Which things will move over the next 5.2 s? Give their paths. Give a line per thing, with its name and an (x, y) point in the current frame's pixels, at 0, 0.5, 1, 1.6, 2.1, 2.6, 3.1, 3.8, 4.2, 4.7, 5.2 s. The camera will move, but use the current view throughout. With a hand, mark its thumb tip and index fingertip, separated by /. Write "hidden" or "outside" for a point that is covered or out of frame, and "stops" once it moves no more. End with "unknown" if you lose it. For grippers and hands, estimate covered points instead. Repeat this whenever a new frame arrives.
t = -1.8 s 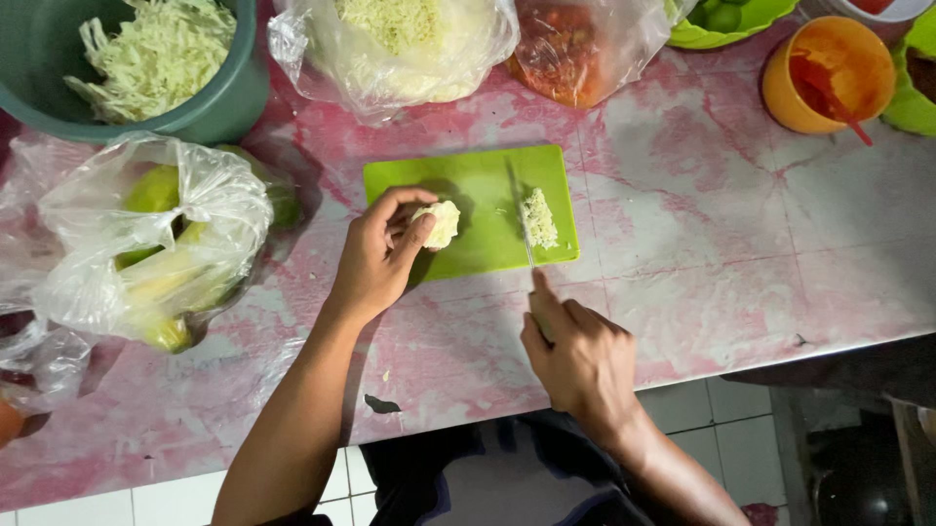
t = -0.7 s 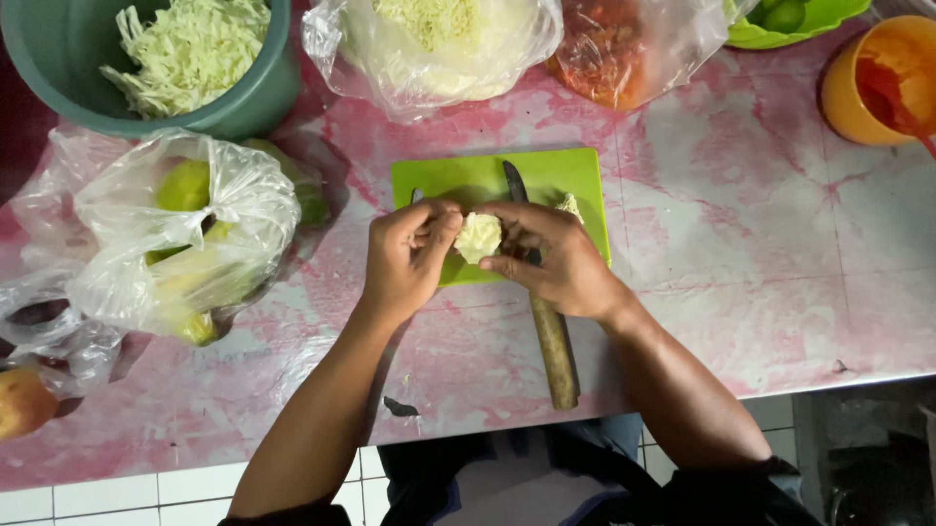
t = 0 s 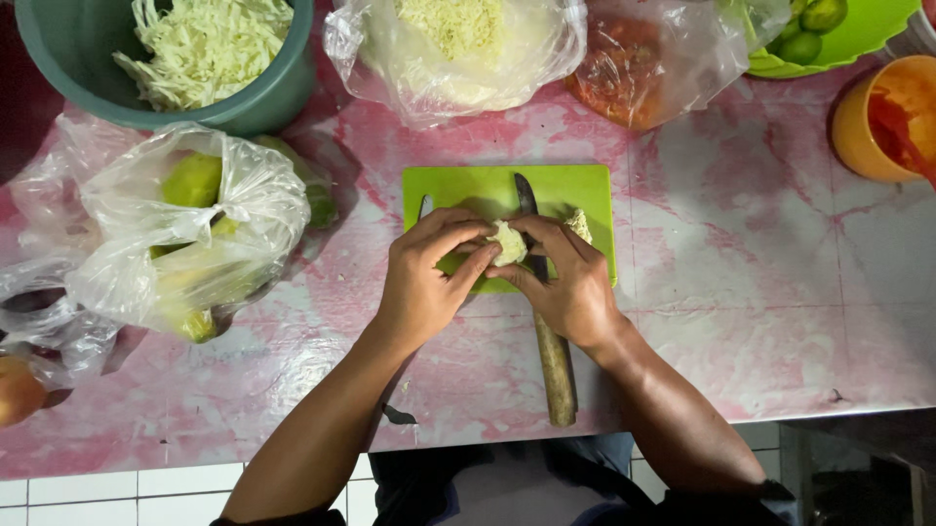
wooden-handled knife: (544, 302) (544, 302) (544, 302) (544, 302) (544, 302) (544, 302) (547, 296) (616, 331) (608, 287) (611, 273) (662, 285)
green plastic cutting board: (509, 228) (509, 228) (509, 228) (509, 228) (509, 228) (509, 228) (509, 228) (509, 228) (509, 228) (509, 228) (526, 241)
pale cabbage chunk: (506, 243) (505, 242) (508, 246) (505, 240) (500, 243) (479, 237) (466, 227) (508, 247) (415, 265) (333, 251) (375, 312)
small pile of chopped cabbage: (579, 226) (579, 226) (579, 226) (579, 226) (579, 226) (579, 226) (579, 226) (579, 226) (579, 226) (579, 226) (601, 226)
left hand: (493, 250)/(486, 231) (493, 246)/(488, 216) (492, 259)/(499, 226) (499, 262)/(499, 230) (495, 258)/(496, 231) (473, 244)/(478, 215) (532, 296)/(549, 267) (518, 248)/(515, 185) (405, 274)/(404, 239) (417, 187)/(381, 185) (435, 258)/(442, 230)
right hand: (496, 270)/(515, 221) (510, 265)/(509, 208) (523, 253)/(502, 216) (504, 268)/(498, 211) (504, 264)/(496, 205) (523, 335)/(564, 266) (548, 341)/(564, 297) (619, 378)/(635, 335) (613, 336)/(629, 291) (616, 325)/(628, 285) (665, 342)/(680, 299)

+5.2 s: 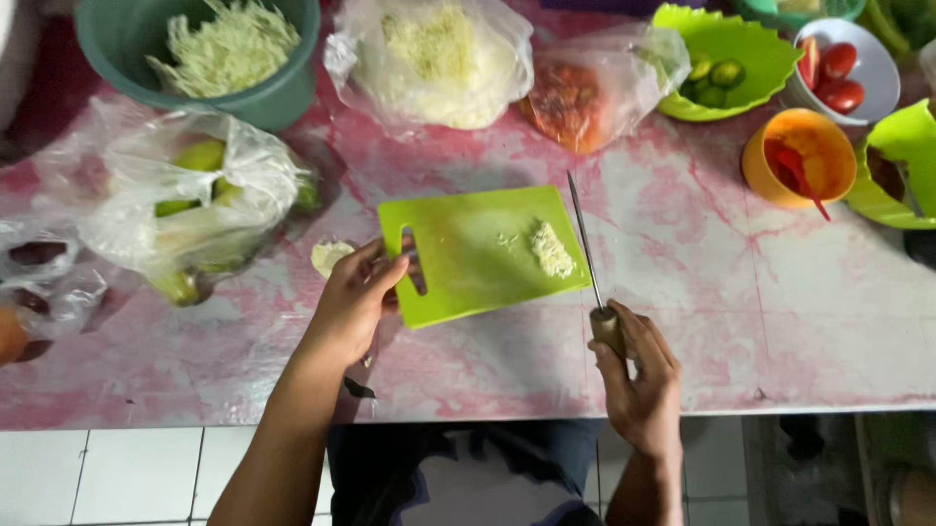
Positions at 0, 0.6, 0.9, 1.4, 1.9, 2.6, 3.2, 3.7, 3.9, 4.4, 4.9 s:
wooden-handled knife: (597, 292) (468, 186) (477, 115) (544, 67) (524, 62) (499, 73) (553, 163) (509, 57) (514, 96) (577, 141) (526, 108)
green plastic cutting board: (484, 253) (343, 115) (348, 83) (360, 85) (371, 91) (371, 75) (364, 82) (381, 88) (373, 86) (357, 71) (358, 71)
small pile of chopped cabbage: (551, 250) (428, 76) (435, 45) hidden hidden hidden hidden hidden hidden hidden hidden
left hand: (405, 260)/(414, 242) (276, 153)/(284, 135) (282, 132)/(279, 110) (290, 125)/(290, 108) (299, 121)/(304, 109) (291, 111)/(297, 98) (279, 124)/(287, 121) (290, 141)/(295, 134) (290, 139)/(299, 128) (307, 130)/(310, 121) (338, 150)/(328, 117)
right hand: (603, 348)/(613, 306) (509, 237)/(500, 177) (516, 141)/(497, 129) (555, 93)/(554, 83) (529, 77)/(540, 77) (515, 116)/(514, 64) (569, 204)/(573, 157) (536, 74)/(510, 84) (536, 115)/(516, 121) (598, 168)/(579, 157) (539, 133)/(531, 120)

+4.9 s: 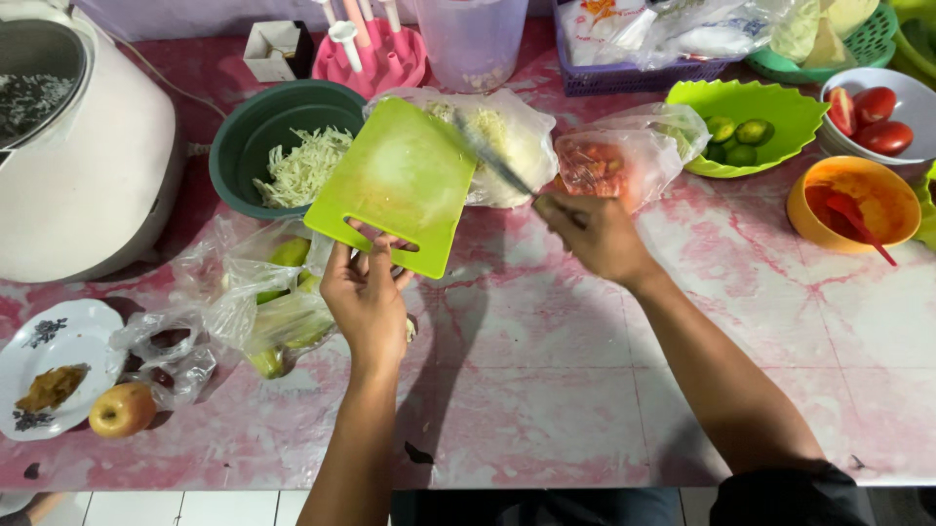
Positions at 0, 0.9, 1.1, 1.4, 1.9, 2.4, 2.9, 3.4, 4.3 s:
wooden-handled knife: (529, 194) (489, 184) (489, 176) (498, 178) (517, 191) (545, 225) (524, 340) (531, 345) (515, 358)
green plastic cutting board: (398, 184) (392, 160) (395, 154) (395, 156) (376, 167) (355, 210) (439, 328) (497, 326) (497, 326)
pale cabbage chunk: (408, 330) (408, 330) (408, 330) (408, 330) (408, 330) (408, 330) (408, 330) (337, 296) (463, 302)
left hand: (383, 240)/(376, 218) (385, 178)/(381, 155) (385, 172)/(382, 151) (379, 171)/(378, 147) (356, 180)/(357, 158) (314, 255)/(307, 232) (365, 335)/(369, 317) (381, 350)/(367, 312) (485, 336)/(477, 321)
right hand: (544, 212)/(539, 204) (499, 200)/(502, 206) (499, 192)/(501, 194) (513, 198)/(512, 185) (523, 202)/(525, 202) (558, 249)/(560, 231) (541, 370)/(546, 339) (539, 395)/(542, 360) (520, 398)/(528, 359)

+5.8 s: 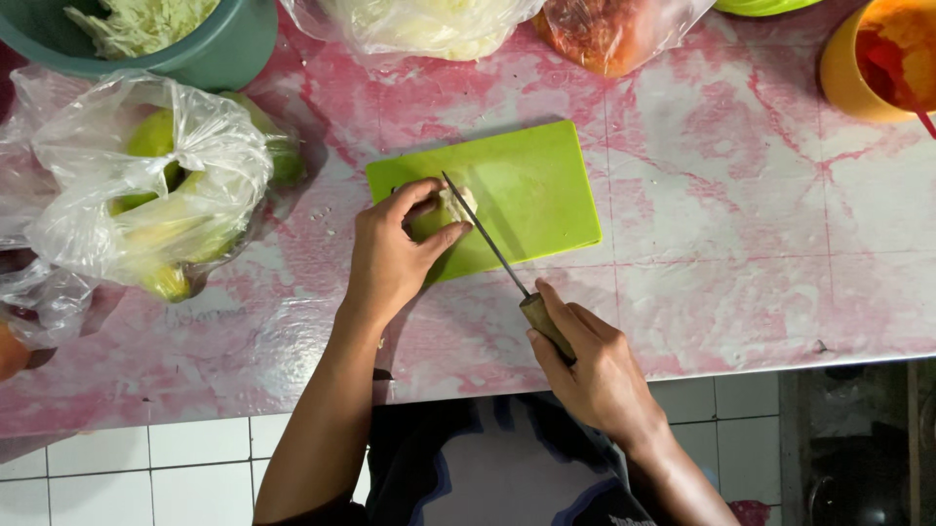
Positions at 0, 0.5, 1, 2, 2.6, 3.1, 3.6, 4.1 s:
wooden-handled knife: (519, 286) (518, 286) (515, 277) (500, 202) (496, 190) (475, 189) (475, 191) (496, 186)
pale cabbage chunk: (459, 205) (460, 202) (466, 199) (477, 218) (468, 236) (430, 243) (431, 245) (447, 234)
small cabbage core piece: hidden hidden hidden (461, 199) (384, 177) (298, 140) stops
left hand: (464, 225)/(440, 183) (465, 224)/(442, 187) (459, 216)/(448, 188) (439, 241)/(461, 214) (400, 198)/(400, 183) (332, 230)/(294, 184) (322, 200)/(322, 196) (365, 191)/(364, 187)
right hand: (535, 339)/(541, 280) (526, 334)/(538, 278) (522, 327)/(538, 273) (502, 257)/(520, 213) (479, 237)/(507, 192) (457, 243)/(482, 199) (459, 245)/(482, 202) (472, 238)/(505, 192)

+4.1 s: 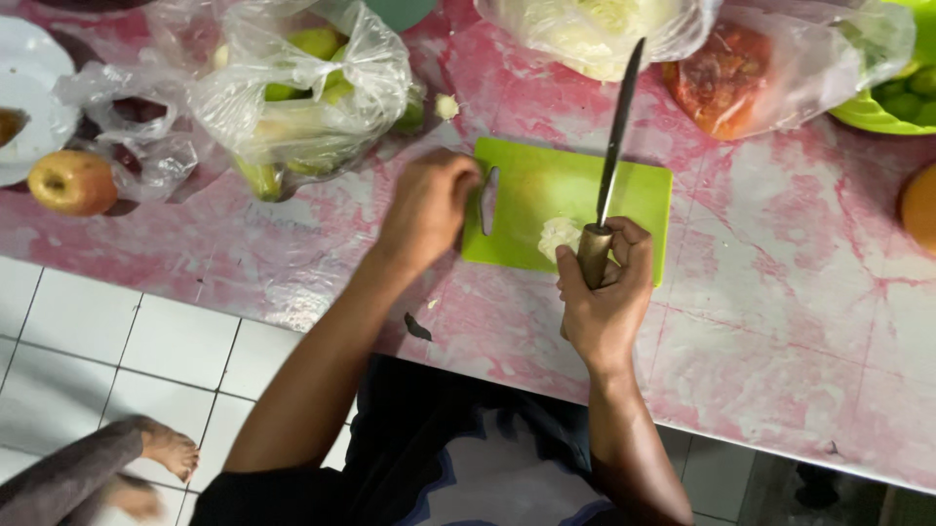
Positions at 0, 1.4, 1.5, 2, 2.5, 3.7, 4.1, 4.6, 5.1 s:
wooden-handled knife: (601, 213) (590, 227) (587, 228) (598, 230) (640, 221) (603, 307) (589, 296) (578, 288) (584, 283)
pale cabbage chunk: (560, 238) (556, 254) (554, 255) (563, 255) (596, 245) (542, 204) (553, 213) (545, 215) (556, 225)
left hand: (473, 179)/(474, 174) (416, 294)/(428, 279) (421, 273)/(434, 259) (427, 188)/(432, 184) (544, 222)/(556, 212) (538, 195)/(538, 178) (547, 216)/(548, 190) (543, 228)/(549, 191) (552, 232)/(547, 211)
right hand: (560, 252)/(607, 221) (558, 267)/(599, 239) (557, 267)/(598, 238) (565, 266)/(608, 241) (597, 256)/(643, 233) (596, 335)/(619, 311) (583, 335)/(601, 306) (570, 321)/(589, 287) (573, 318)/(593, 279)

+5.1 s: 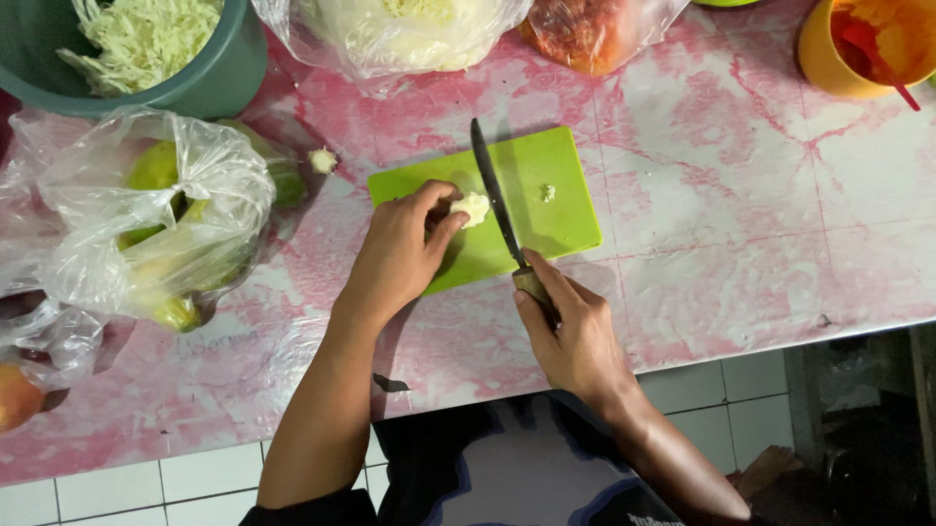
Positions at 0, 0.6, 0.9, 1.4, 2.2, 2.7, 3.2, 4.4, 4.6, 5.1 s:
wooden-handled knife: (518, 256) (504, 260) (501, 258) (512, 232) (515, 249) stops
pale cabbage chunk: (469, 209) (467, 205) (465, 202) (475, 213) (503, 240) (513, 230) (511, 231) (518, 232) (512, 237) (526, 234)
pale cabbage leaf piece: hidden hidden hidden hidden hidden hidden hidden hidden (479, 219) (457, 198)
left hand: (467, 218)/(456, 198) (475, 222)/(461, 191) (464, 218)/(457, 191) (462, 232)/(464, 196) (489, 245)/(500, 213) (492, 221)/(486, 206) (527, 248)/(508, 206) (501, 236)/(505, 211) (492, 226)/(505, 211) (471, 206)/(478, 206)
right hand: (520, 294)/(525, 247) (507, 299)/(511, 246) (502, 301)/(505, 246) (509, 268)/(518, 222) (521, 229)/(505, 243) (528, 227)/(514, 226) (524, 235)/(520, 224) (534, 231)/(522, 220) (531, 235)/(513, 227) (546, 221)/(525, 231)

